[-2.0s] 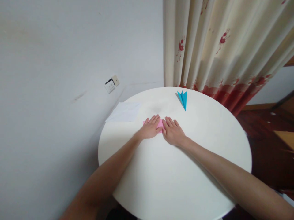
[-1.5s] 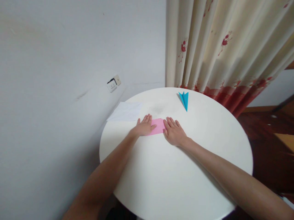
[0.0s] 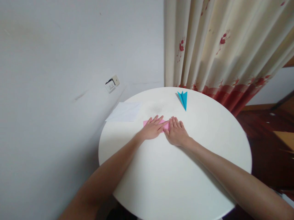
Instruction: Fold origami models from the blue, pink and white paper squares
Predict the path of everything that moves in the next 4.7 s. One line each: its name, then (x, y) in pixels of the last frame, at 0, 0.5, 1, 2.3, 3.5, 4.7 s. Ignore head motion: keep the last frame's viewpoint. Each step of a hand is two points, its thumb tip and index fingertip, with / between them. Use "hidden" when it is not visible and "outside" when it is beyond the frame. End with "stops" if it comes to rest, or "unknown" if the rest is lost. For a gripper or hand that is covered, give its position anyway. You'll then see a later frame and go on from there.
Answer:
pink origami paper: (164, 125) (164, 124) (164, 124) (165, 129) (167, 128) (162, 119)
left hand: (164, 127)/(168, 122) (163, 125)/(166, 119) (163, 126)/(166, 119) (167, 130)/(168, 121) (168, 129)/(167, 116) (155, 112)/(151, 104)
right hand: (165, 129)/(171, 119) (164, 127)/(167, 118) (175, 118)/(179, 109) (171, 125)/(169, 126) (171, 124)/(172, 126) (174, 115)/(174, 120)

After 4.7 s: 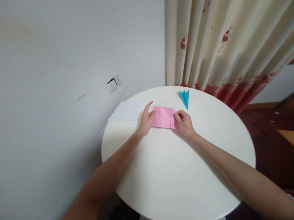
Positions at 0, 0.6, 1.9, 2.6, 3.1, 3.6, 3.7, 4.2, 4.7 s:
pink origami paper: (164, 118) (167, 116) (171, 118) (169, 130) (173, 128) (181, 123) (183, 122) (175, 128) (173, 131)
left hand: (157, 110)/(153, 102) (165, 119)/(162, 107) (167, 120)/(168, 120) (170, 122)/(166, 131) (170, 122)/(164, 131) (168, 123)/(169, 130) (167, 123)/(168, 129) (169, 122)/(168, 126) (171, 127)/(167, 134)
right hand: (175, 114)/(176, 118) (178, 112)/(177, 116) (179, 111)/(178, 115) (169, 119)/(171, 122) (171, 116)/(174, 120) (182, 111)/(184, 115) (184, 110)/(186, 113) (174, 116)/(176, 120) (172, 116)/(174, 120)

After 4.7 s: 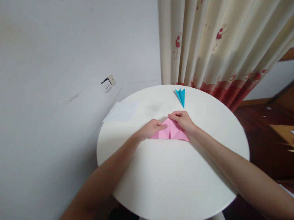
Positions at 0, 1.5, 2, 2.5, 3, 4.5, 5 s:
pink origami paper: (170, 130) (174, 117) (173, 117) (172, 117) (171, 117) (165, 120) (165, 119)
left hand: (168, 126)/(163, 134) (162, 116)/(161, 117) (156, 111)/(159, 116) (155, 110)/(158, 115) (153, 109)/(159, 115) (162, 117)/(163, 119) (162, 118)/(162, 114)
right hand: (168, 115)/(170, 119) (175, 110)/(178, 113) (175, 111)/(178, 114) (175, 111)/(178, 114) (175, 111)/(178, 114) (171, 119)/(178, 123) (171, 118)/(177, 121)

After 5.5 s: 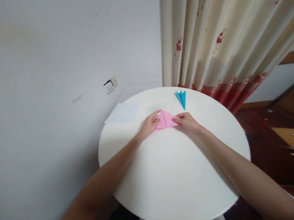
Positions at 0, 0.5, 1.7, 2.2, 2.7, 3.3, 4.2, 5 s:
left hand: (161, 119)/(161, 111) (166, 125)/(164, 115) (161, 120)/(163, 124) (163, 122)/(162, 115) (162, 120)/(164, 119) (160, 117)/(161, 122) (158, 120)/(162, 120) (158, 123)/(163, 113)
right hand: (172, 119)/(177, 123) (174, 118)/(174, 118) (170, 117)/(171, 115) (173, 116)/(174, 110) (168, 118)/(167, 112) (162, 121)/(166, 114) (171, 121)/(166, 117) (175, 118)/(168, 114)

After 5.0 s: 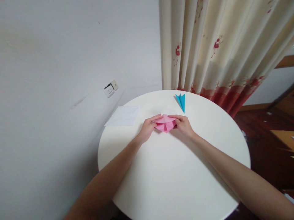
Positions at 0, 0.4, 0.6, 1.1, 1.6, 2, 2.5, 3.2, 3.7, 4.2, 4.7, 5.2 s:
pink origami paper: (165, 123) (164, 125) (162, 129) (163, 129) (164, 130) (164, 131) (165, 130) (163, 120) (165, 119) (164, 121) (167, 126) (165, 128)
left hand: (158, 126)/(163, 116) (157, 117)/(161, 116) (161, 121)/(164, 123) (163, 122)/(163, 122) (160, 118)/(163, 123) (162, 121)/(164, 122) (162, 121)/(164, 124) (164, 123)/(165, 123) (166, 129)/(167, 124) (164, 123)/(165, 123) (167, 128)/(168, 128) (158, 117)/(160, 120)
right hand: (175, 121)/(168, 118) (176, 122)/(167, 119) (173, 125)/(164, 121) (167, 123)/(169, 125) (168, 122)/(170, 127) (168, 122)/(170, 127) (169, 121)/(169, 123) (165, 126)/(166, 126) (166, 127)/(167, 126) (166, 127)/(167, 128) (169, 122)/(169, 123) (167, 126)/(166, 127)

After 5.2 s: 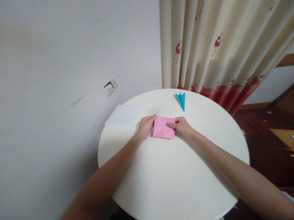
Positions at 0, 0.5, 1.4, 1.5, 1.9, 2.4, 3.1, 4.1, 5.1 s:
pink origami paper: (164, 127) (164, 127) (165, 126) (164, 127) (165, 128) (164, 128) (165, 131) (163, 131) (168, 139)
left hand: (158, 115)/(160, 119) (161, 119)/(162, 121) (163, 120)/(163, 123) (164, 121)/(164, 123) (165, 124)/(165, 123) (163, 121)/(163, 125) (165, 122)/(165, 125) (160, 117)/(161, 124) (168, 128)/(166, 135)

